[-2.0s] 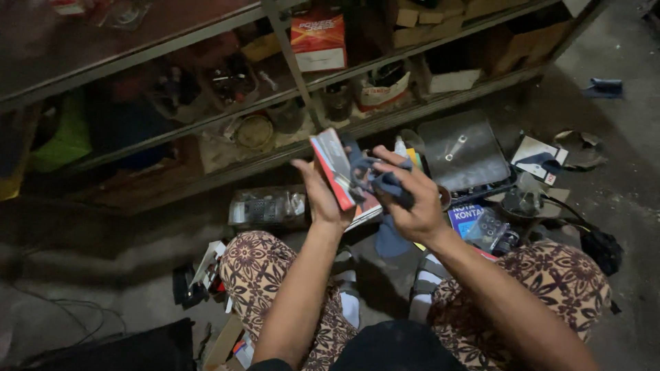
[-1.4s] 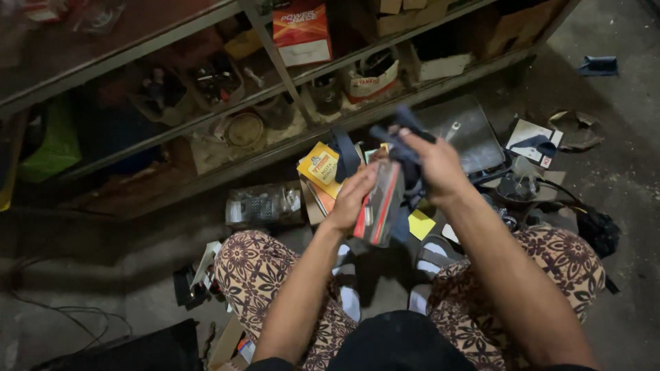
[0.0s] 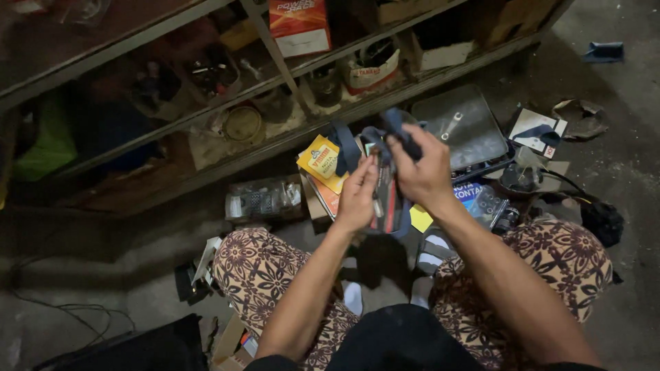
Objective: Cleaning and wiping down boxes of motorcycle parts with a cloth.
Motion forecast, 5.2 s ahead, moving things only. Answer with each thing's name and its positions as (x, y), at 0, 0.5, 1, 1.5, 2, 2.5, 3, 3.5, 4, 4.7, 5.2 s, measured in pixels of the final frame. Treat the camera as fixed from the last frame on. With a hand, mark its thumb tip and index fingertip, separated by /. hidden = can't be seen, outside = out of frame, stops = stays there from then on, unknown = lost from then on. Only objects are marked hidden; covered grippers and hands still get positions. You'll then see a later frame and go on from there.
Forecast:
dark blue cloth: (398, 136) (382, 165) (412, 142) (404, 134) (404, 144) (378, 184) (368, 184) (357, 183) (391, 160) (378, 189) (405, 164)
black and red parts box: (384, 196) (377, 206) (388, 206) (381, 203) (386, 193) (349, 164) (342, 153) (352, 156) (387, 203) (354, 171) (373, 174)
left hand: (371, 169)/(376, 154) (373, 183)/(369, 155) (402, 237)/(387, 161) (362, 163)/(386, 154) (389, 178)/(379, 151) (320, 155)/(332, 138) (326, 164)/(344, 150) (359, 186)/(368, 168) (396, 241)/(381, 189) (353, 188)/(323, 159) (362, 182)/(360, 160)
right hand: (391, 146)/(394, 132) (370, 186)/(370, 160) (408, 128)/(396, 139) (391, 142)/(392, 132) (399, 143)/(398, 133) (368, 182)/(369, 166) (360, 191)/(362, 168) (370, 186)/(362, 168) (391, 175)/(384, 169) (376, 176)/(364, 172) (398, 157)/(381, 158)

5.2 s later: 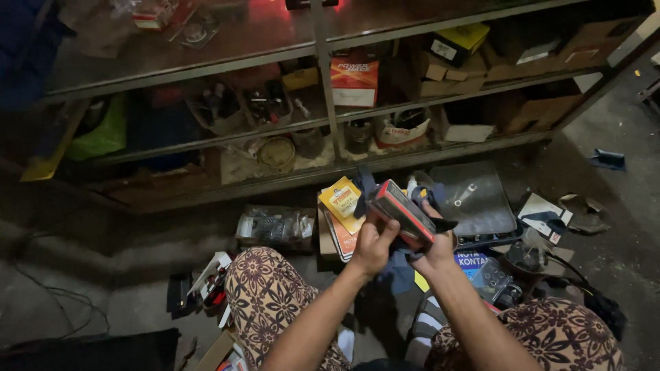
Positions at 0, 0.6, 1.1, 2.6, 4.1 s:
dark blue cloth: (433, 211) (419, 213) (423, 198) (431, 214) (464, 210)
black and red parts box: (402, 214) (402, 229) (404, 229) (404, 238) (410, 262)
left hand: (393, 219)/(392, 199) (392, 220)/(406, 206) (419, 255)/(410, 223) (414, 241)/(412, 219) (410, 270)/(424, 254)
right hand: (428, 203)/(410, 201) (418, 217)/(421, 200) (424, 213)/(428, 199) (425, 212)/(421, 198) (454, 206)/(451, 201)

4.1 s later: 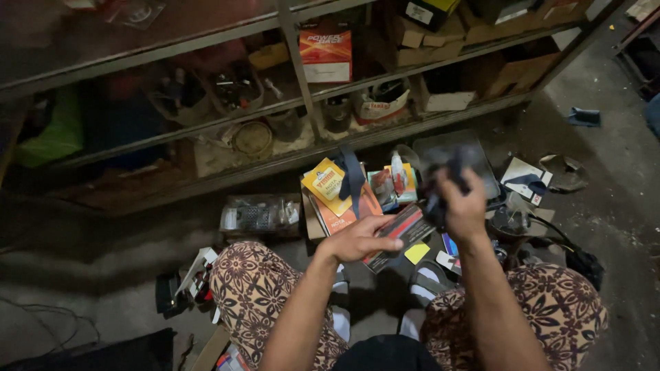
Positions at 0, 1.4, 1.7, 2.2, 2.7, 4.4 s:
dark blue cloth: (450, 180) (412, 198) (413, 198) (414, 205) (494, 173) outside
black and red parts box: (398, 237) (368, 177) (370, 177) (376, 164) (497, 89) outside
left hand: (399, 246)/(412, 227) (379, 178)/(379, 169) (360, 152)/(337, 132) (331, 131)/(360, 118) (368, 168)/(375, 166) (417, 229)/(419, 220)
right hand: (439, 177)/(436, 172) (387, 206)/(400, 182) (399, 200)/(397, 198) (401, 196)/(397, 197) (513, 137)/(496, 140) outside

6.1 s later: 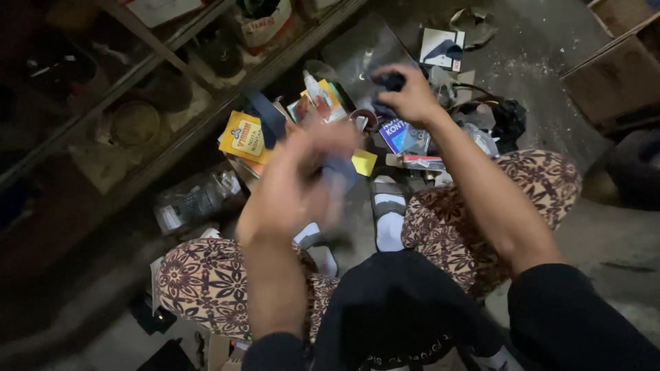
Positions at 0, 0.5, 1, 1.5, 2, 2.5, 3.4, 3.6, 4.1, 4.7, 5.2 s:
dark blue cloth: (388, 88) (417, 165) (416, 163) (375, 165) (363, 168) (357, 168) (330, 165) (329, 167) (327, 167) (326, 156) (322, 140)
black and red parts box with white label: (416, 162) (400, 160) (395, 158) (356, 169) (345, 173) (339, 171) (314, 160) (313, 162) (309, 164) (307, 155) (272, 152)
right hand: (381, 98)/(375, 76) (416, 158)/(422, 153) (415, 156)/(413, 151) (372, 176)/(365, 152) (360, 179)/(351, 155) (354, 183)/(348, 159) (327, 181)/(328, 155) (327, 182)/(328, 156) (323, 182)/(326, 157) (319, 169)/(323, 146) (305, 158)/(302, 126)

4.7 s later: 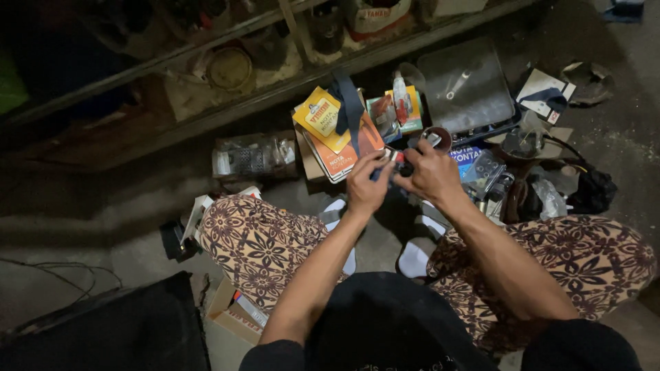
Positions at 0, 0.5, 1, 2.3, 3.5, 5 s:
dark blue cloth: (406, 166) (424, 150) (392, 150) (392, 165) (441, 140) (417, 149)
black and red parts box with white label: (393, 159) (379, 143) (384, 168) (367, 210) (393, 159) (396, 192)
left hand: (390, 164)/(385, 159) (373, 142)/(362, 132) (375, 153)/(384, 139) (376, 174)/(365, 109) (379, 162)/(387, 141) (402, 223)/(401, 182)
right hand: (394, 176)/(407, 156) (399, 162)/(410, 130) (377, 153)/(382, 136) (373, 155)/(382, 142) (426, 128)/(438, 112) (401, 149)/(402, 143)

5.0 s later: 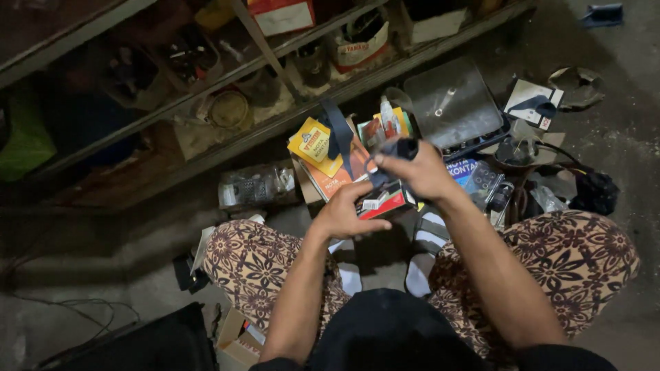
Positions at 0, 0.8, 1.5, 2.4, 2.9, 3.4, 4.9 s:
dark blue cloth: (394, 160) (343, 194) (377, 171) (356, 187) (366, 162) (348, 172) (346, 190)
black and red parts box with white label: (379, 201) (321, 164) (377, 208) (331, 157) (366, 196) (340, 152) (340, 151)
left hand: (388, 230)/(384, 192) (300, 168)/(336, 157) (387, 223)/(378, 181) (311, 163)/(339, 149) (357, 178)/(365, 166) (334, 168)/(329, 152) (323, 157)/(348, 150)
right hand: (379, 161)/(381, 156) (330, 211)/(329, 190) (365, 178)/(365, 161) (345, 195)/(350, 171) (359, 173)/(375, 141) (337, 189)/(355, 153) (345, 208)/(342, 185)

